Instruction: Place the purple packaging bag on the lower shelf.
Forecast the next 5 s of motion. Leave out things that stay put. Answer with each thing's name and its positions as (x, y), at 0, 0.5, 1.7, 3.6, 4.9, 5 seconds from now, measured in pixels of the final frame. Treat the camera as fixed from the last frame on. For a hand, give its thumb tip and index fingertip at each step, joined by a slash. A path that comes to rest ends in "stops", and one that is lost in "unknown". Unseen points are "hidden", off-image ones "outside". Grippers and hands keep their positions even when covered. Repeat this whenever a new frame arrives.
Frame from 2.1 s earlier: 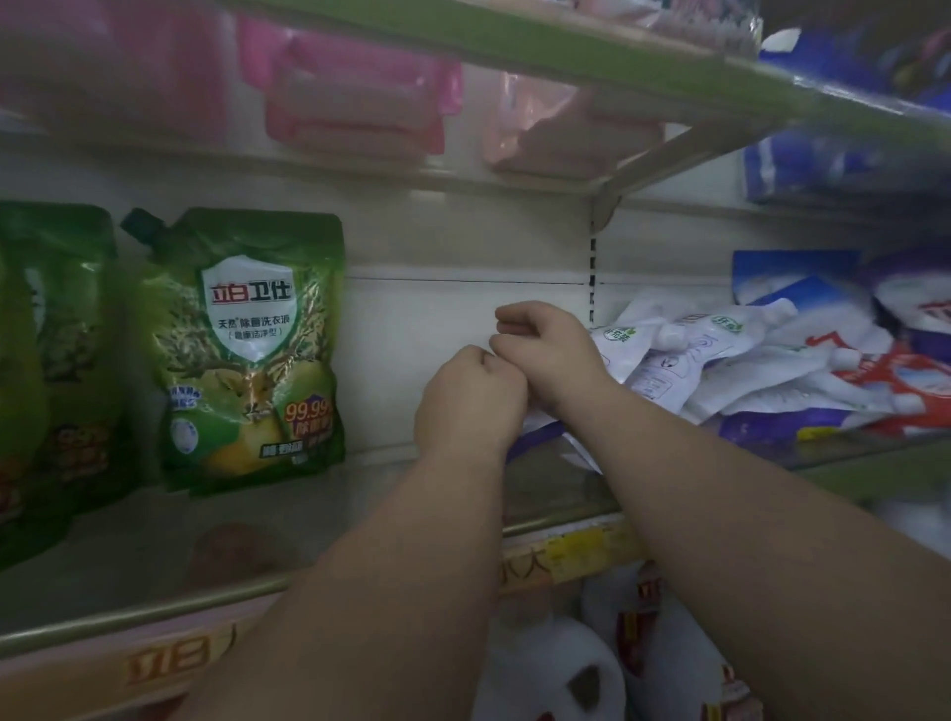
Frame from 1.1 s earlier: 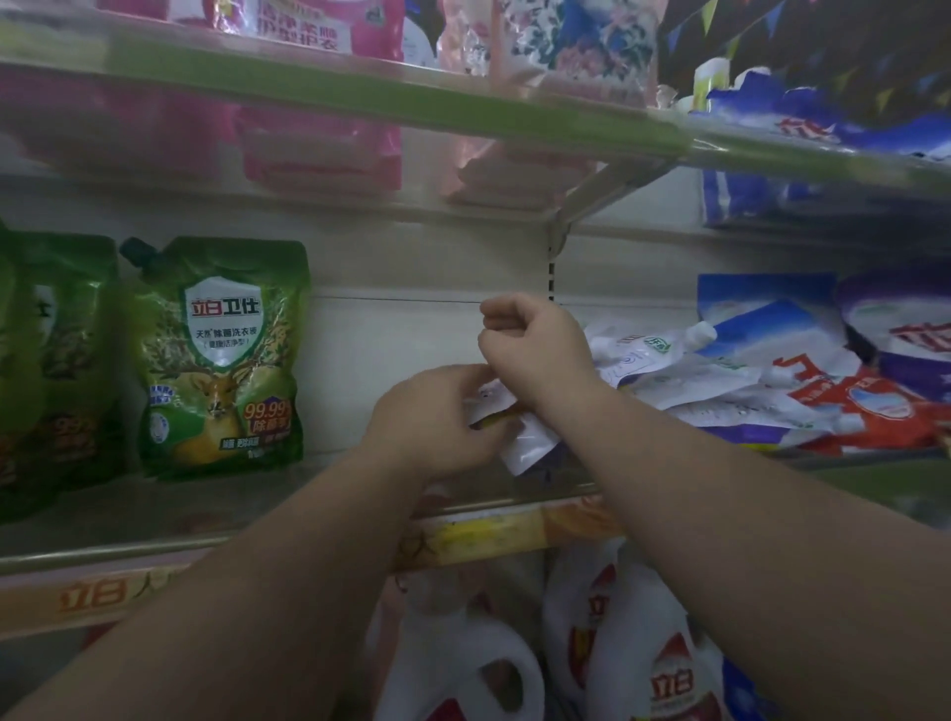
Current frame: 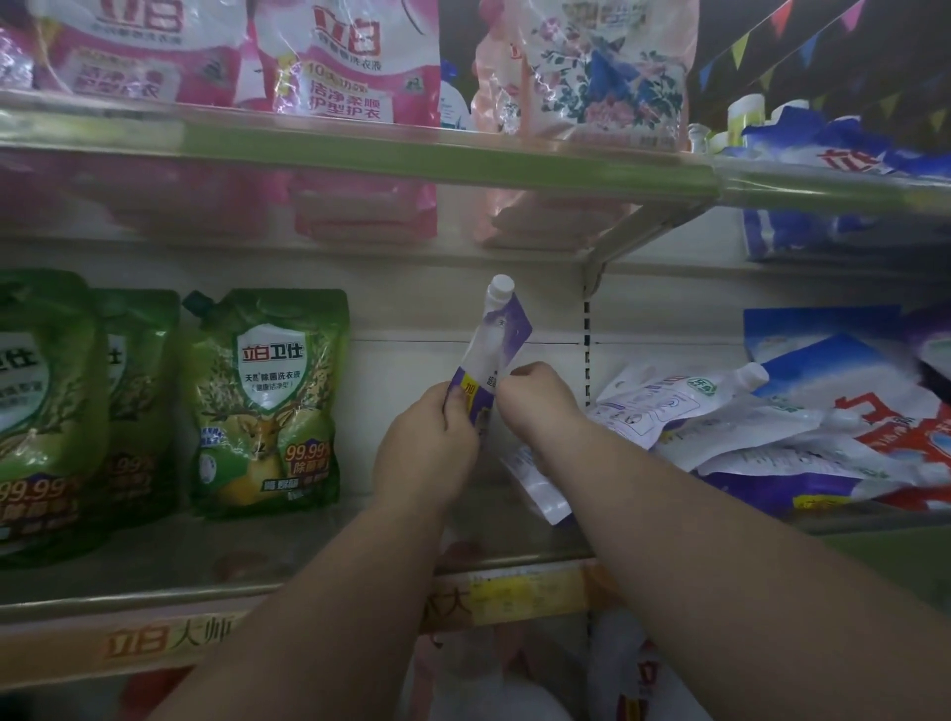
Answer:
purple detergent spout pouch: (483, 372) (476, 361) (418, 400) (401, 402) (418, 398) (422, 398)
left hand: (452, 384)/(466, 408) (442, 381)/(458, 411) (401, 394)/(405, 393) (346, 414)/(353, 415) (391, 411)/(366, 400) (397, 417)/(373, 394)
right hand: (510, 393)/(505, 397) (473, 390)/(465, 395) (440, 404)/(430, 411) (475, 414)/(464, 418) (484, 416)/(487, 405) (486, 416)/(491, 403)

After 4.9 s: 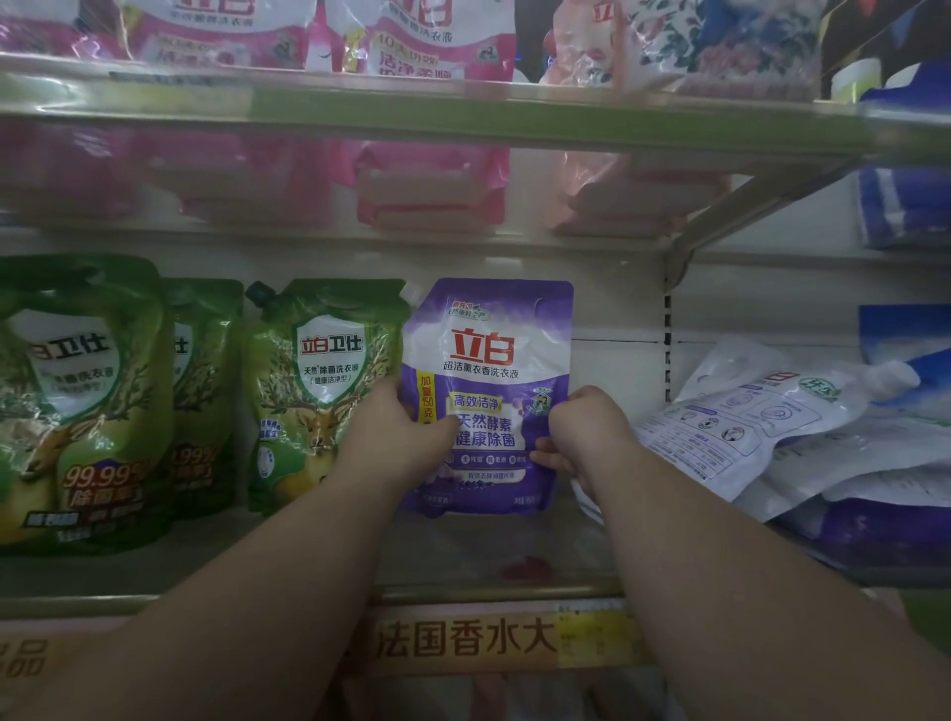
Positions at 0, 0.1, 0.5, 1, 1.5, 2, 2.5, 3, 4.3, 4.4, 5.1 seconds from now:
purple detergent spout pouch: (484, 397) (489, 396) (493, 395) (493, 395) (496, 394) (501, 395) (508, 390) (524, 398) stops
purple detergent spout pouch: (736, 427) (736, 427) (736, 427) (736, 427) (736, 427) (736, 427) (736, 427) (736, 427) (665, 405) (658, 407) (611, 406)
left hand: (454, 410)/(429, 397) (460, 417)/(436, 391) (467, 451)/(454, 389) (465, 459)/(453, 397) (463, 468)/(463, 427) (495, 446)/(466, 400) (615, 441)/(545, 377) (821, 468)/(682, 365) (698, 422)/(679, 414) (689, 418)/(675, 418) (605, 387)/(613, 398)
right hand: (552, 420)/(555, 408) (554, 420)/(559, 406) (554, 417)/(558, 408) (549, 400)/(551, 406) (551, 407)/(555, 408) (559, 383)/(570, 380) (593, 373)/(604, 348) (709, 341)/(706, 315) (763, 436)/(768, 430) (738, 440)/(749, 426) (691, 407)/(687, 404)

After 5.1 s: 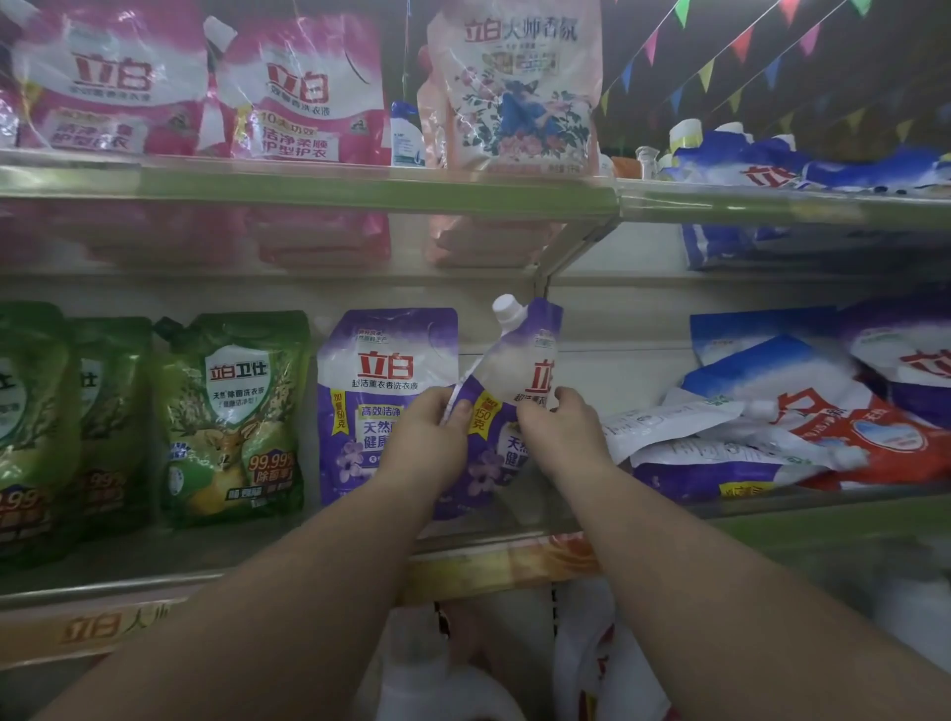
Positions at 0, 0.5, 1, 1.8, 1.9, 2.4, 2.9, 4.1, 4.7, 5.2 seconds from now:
purple detergent spout pouch: (498, 409) (451, 410) (437, 407) (425, 407) (420, 408) (396, 408) (384, 406) (378, 406) (377, 407) (371, 412)
left hand: (460, 392)/(468, 400) (407, 398)/(418, 416) (392, 396)/(382, 402) (374, 410)/(364, 435) (367, 410)/(356, 435) (330, 409)/(324, 431) (306, 410)/(306, 432) (306, 411)/(300, 422) (287, 377)/(280, 386) (425, 357)/(401, 338)
right hand: (522, 403)/(530, 402) (493, 419)/(473, 400) (482, 421)/(466, 433) (488, 420)/(482, 429) (489, 422)/(480, 433) (454, 426)/(452, 429) (435, 426)/(437, 434) (432, 428)/(431, 428) (471, 397)/(484, 405) (520, 360)/(530, 365)

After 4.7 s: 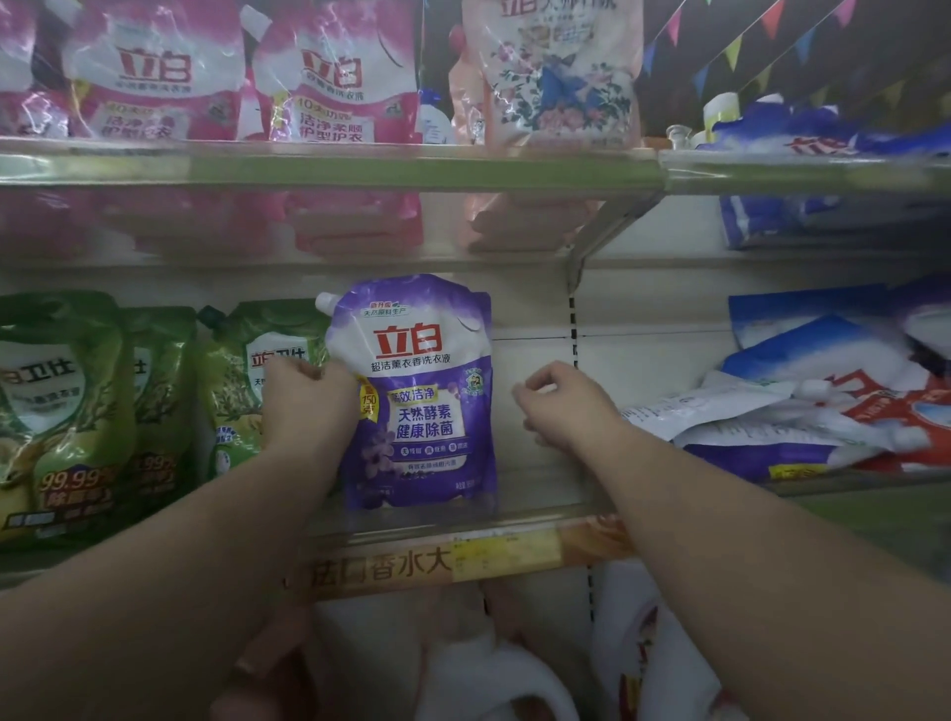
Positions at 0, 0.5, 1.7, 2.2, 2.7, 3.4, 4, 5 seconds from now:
purple detergent spout pouch: (701, 407) (701, 407) (701, 407) (697, 403) (666, 371) (605, 352) (591, 357) (565, 380)
left hand: (330, 362)/(323, 371) (469, 338)/(443, 320) (731, 417)/(697, 347) (707, 409)/(700, 396) (681, 378)/(674, 378) (607, 369)/(613, 352) (609, 377)/(603, 350) (530, 357)/(545, 367)
right hand: (512, 380)/(523, 389) (563, 340)/(571, 347) (740, 400)/(755, 422) (729, 403)/(734, 426) (689, 369)/(696, 391) (649, 338)/(635, 356) (626, 374)/(610, 384) (601, 383)/(602, 392)

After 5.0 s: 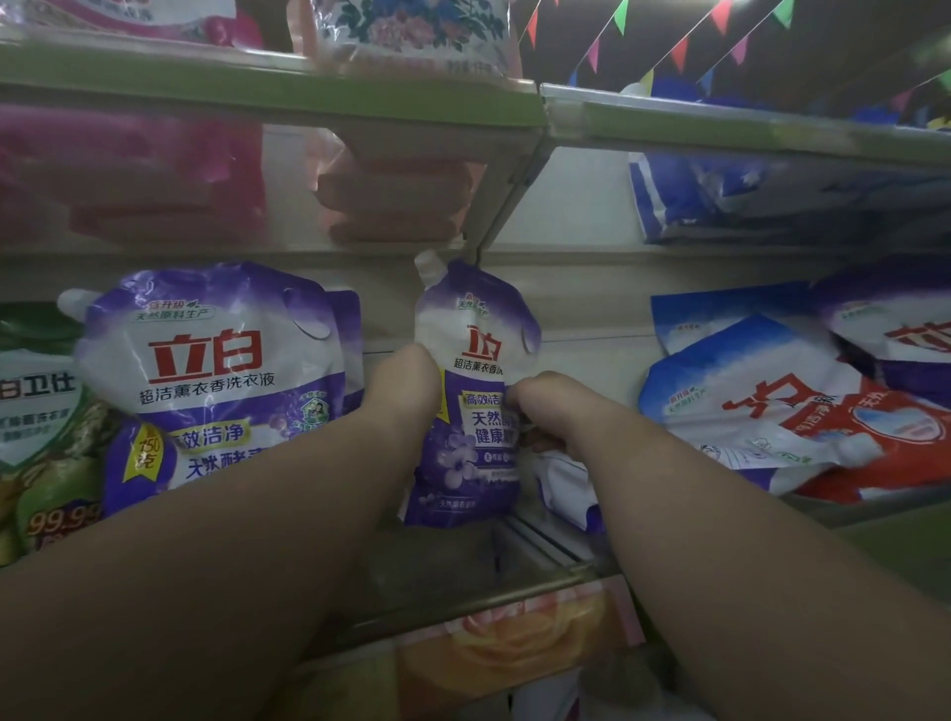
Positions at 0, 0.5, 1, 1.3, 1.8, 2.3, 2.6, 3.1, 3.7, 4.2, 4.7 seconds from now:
purple detergent spout pouch: (473, 398) (460, 397) (461, 400) (465, 400) (468, 396) (456, 397) (454, 397) (452, 396) (455, 399) (454, 399) (457, 391)
right hand: (506, 402)/(507, 412) (510, 408)/(510, 410) (500, 409)/(511, 389) (498, 408)/(514, 391) (494, 404)/(516, 396) (492, 401)/(515, 394) (483, 398)/(509, 395) (501, 400)/(522, 404) (520, 395)/(539, 398) (540, 387)/(557, 379) (570, 390)/(582, 379)

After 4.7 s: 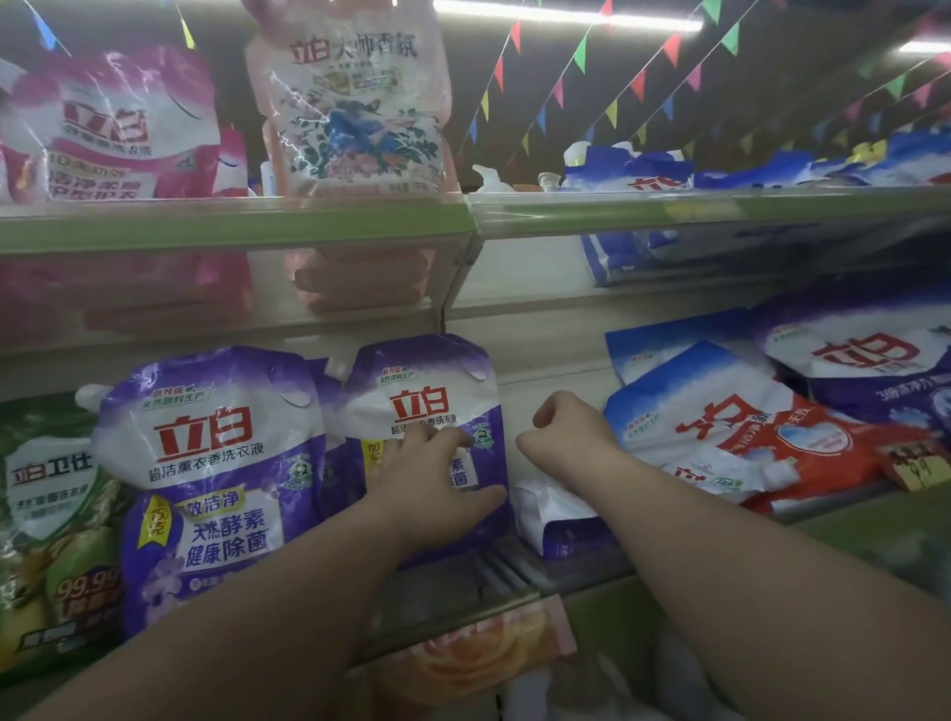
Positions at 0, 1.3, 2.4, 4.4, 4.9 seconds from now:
purple detergent spout pouch: (572, 517) (617, 486) (622, 471) (527, 394) (500, 414)
left hand: (505, 484)/(475, 431) (635, 504)/(647, 463) (550, 417)/(561, 428) (459, 451)/(467, 429) (497, 484)/(480, 473)
right hand: (528, 433)/(539, 421) (631, 484)/(648, 471) (616, 511)/(615, 503) (579, 436)/(622, 414) (553, 453)/(549, 446)

